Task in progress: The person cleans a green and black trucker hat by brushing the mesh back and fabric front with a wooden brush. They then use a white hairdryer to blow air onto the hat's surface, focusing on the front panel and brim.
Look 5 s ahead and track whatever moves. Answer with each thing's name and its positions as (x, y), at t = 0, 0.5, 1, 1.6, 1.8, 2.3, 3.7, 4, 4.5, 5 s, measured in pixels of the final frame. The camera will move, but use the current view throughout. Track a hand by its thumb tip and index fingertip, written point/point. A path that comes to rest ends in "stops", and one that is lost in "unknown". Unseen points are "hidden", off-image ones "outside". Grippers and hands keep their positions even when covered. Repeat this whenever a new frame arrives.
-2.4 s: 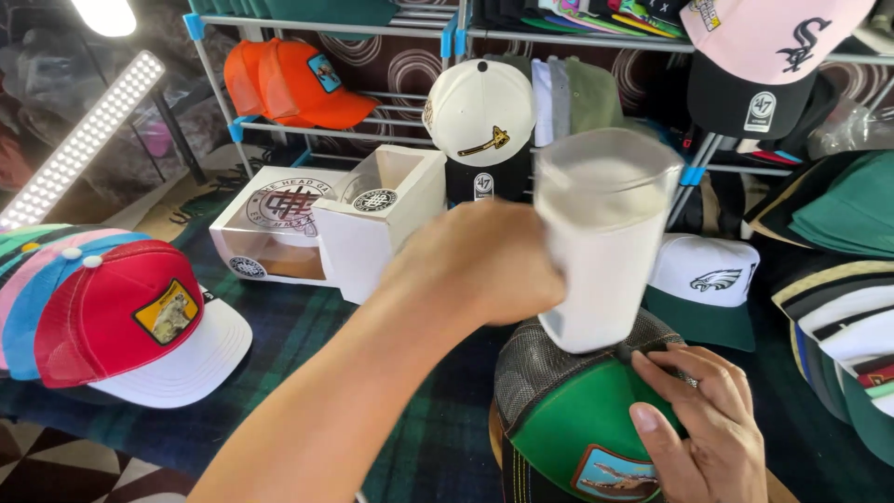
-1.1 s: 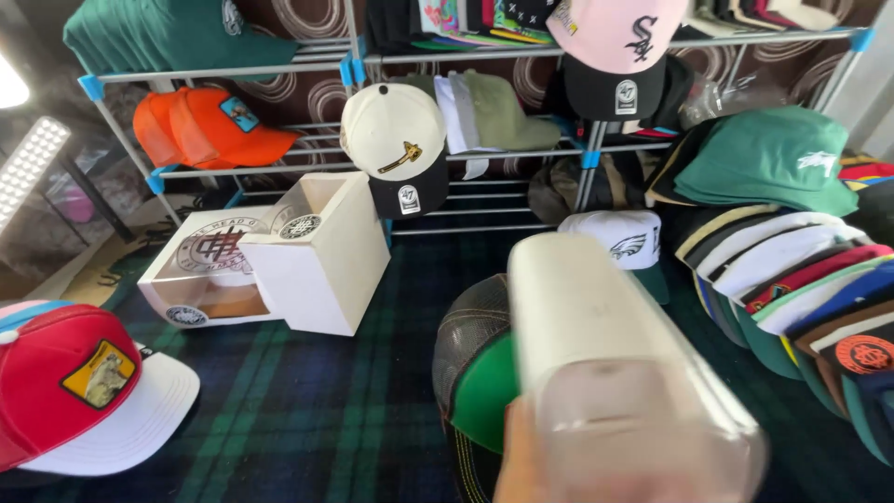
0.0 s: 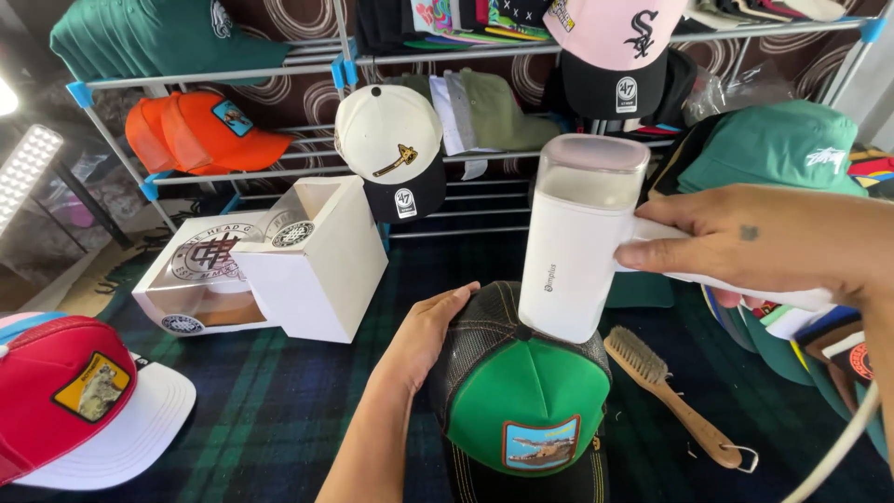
white hairdryer-style steamer: (584, 245) (559, 224) (688, 325) (634, 252) (700, 309) (652, 310) (546, 218) (553, 221) (688, 309) (665, 266)
green and black trucker hat: (524, 391) (539, 385) (520, 386) (523, 399) (518, 398) (519, 393) (540, 374) (537, 371) (544, 377) (519, 413)
left hand: (463, 290)/(481, 285) (504, 336)/(499, 308) (517, 285)/(506, 275) (518, 279)/(521, 275) (516, 282)/(517, 277) (512, 285)/(519, 280) (549, 392)/(538, 365) (548, 393)/(537, 366) (548, 376)/(524, 324) (473, 301)/(485, 285)
right hand: (619, 251)/(611, 249) (585, 216)/(608, 243) (718, 350)/(700, 366) (677, 288)/(658, 276) (725, 353)/(742, 387) (674, 334)/(659, 349) (574, 212)/(568, 204) (577, 215)/(587, 235) (717, 328)/(714, 362) (695, 303)/(700, 325)

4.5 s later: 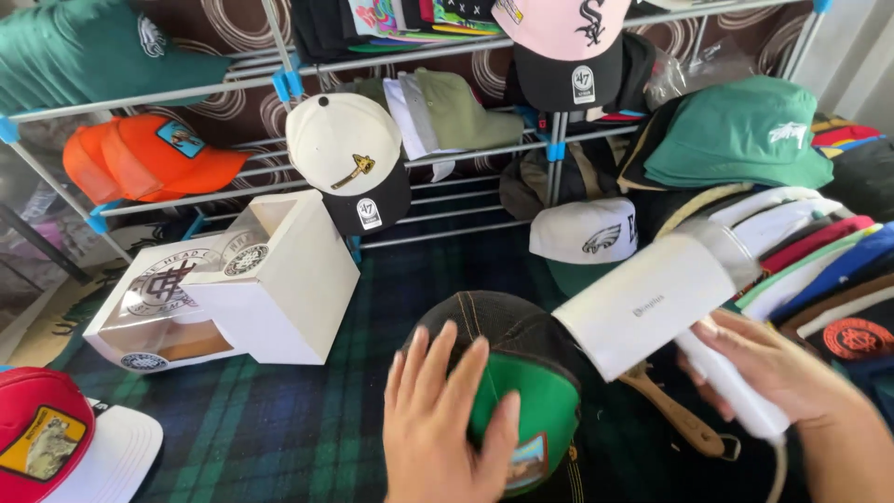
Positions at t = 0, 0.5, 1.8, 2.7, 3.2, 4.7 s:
white hairdryer-style steamer: (659, 300) (627, 263) outside outside (675, 500) (665, 454)
green and black trucker hat: (510, 391) (491, 421) (488, 407) (490, 405) (489, 412) (483, 417)
left hand: (510, 392)/(483, 339) (431, 316)/(447, 295) outside outside outside outside
right hand: (689, 319)/(689, 353) (659, 300)/(667, 322) outside outside outside outside/(656, 478)

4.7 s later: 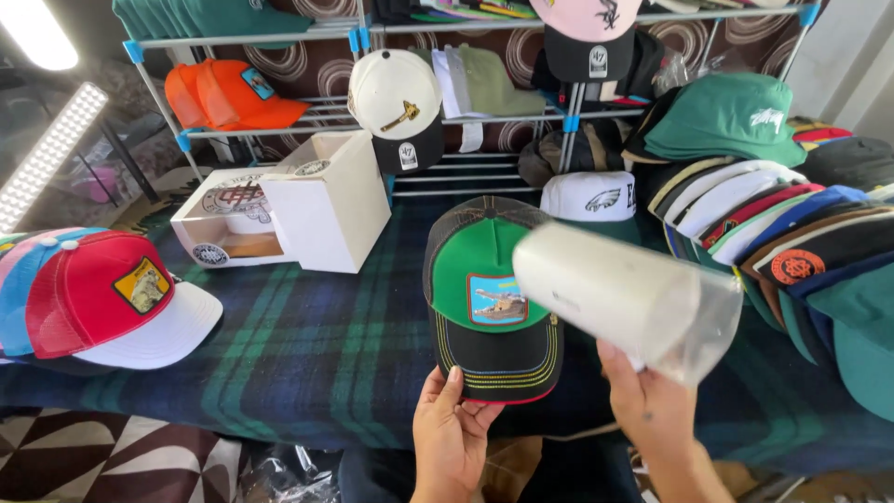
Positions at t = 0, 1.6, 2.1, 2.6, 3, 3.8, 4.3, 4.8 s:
white hairdryer-style steamer: (626, 300) (665, 358) (458, 403) (507, 379) (460, 377) (405, 350) (443, 212) (507, 370)
green and black trucker hat: (492, 291) (494, 294) (496, 290) (492, 274) (496, 281) (500, 289) (499, 290) (495, 266)
left hand: (456, 371)/(458, 366) (510, 438)/(476, 387) (527, 480)/(429, 363) (456, 413)/(457, 348) (465, 390)/(451, 349) (432, 372)/(415, 354) (434, 275)/(424, 271) (463, 392)/(455, 380)
right hand: (609, 347)/(618, 324) (620, 413)/(614, 432) (547, 267)/(529, 244) (510, 227)/(494, 213) (508, 225)/(495, 211) (515, 211)/(497, 211) (520, 212)/(503, 205) (523, 210)/(498, 207)

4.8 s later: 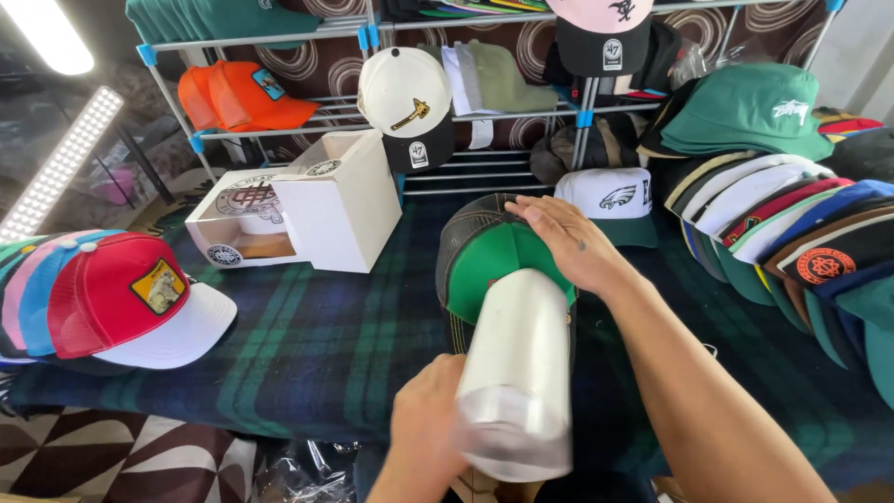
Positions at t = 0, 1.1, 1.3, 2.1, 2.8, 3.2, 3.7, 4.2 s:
white hairdryer-style steamer: (517, 374) (367, 269) (371, 233) (367, 252) (455, 104) (348, 232) (294, 280) (293, 270)
green and black trucker hat: (503, 268) (501, 280) (503, 276) (502, 269) (505, 284) stops
left hand: (472, 397)/(464, 384) (375, 310)/(373, 312) (377, 283)/(376, 279) (374, 292)/(371, 294) (436, 169)/(421, 171) (345, 274)/(335, 283) (303, 290)/(278, 332) (439, 303)/(425, 282)
right hand: (531, 212)/(506, 209) (518, 238)/(518, 203) (520, 237)/(518, 203) (528, 229)/(522, 202) (548, 229)/(551, 201) (572, 241)/(560, 225) (583, 256)/(566, 242) (578, 251)/(555, 236)

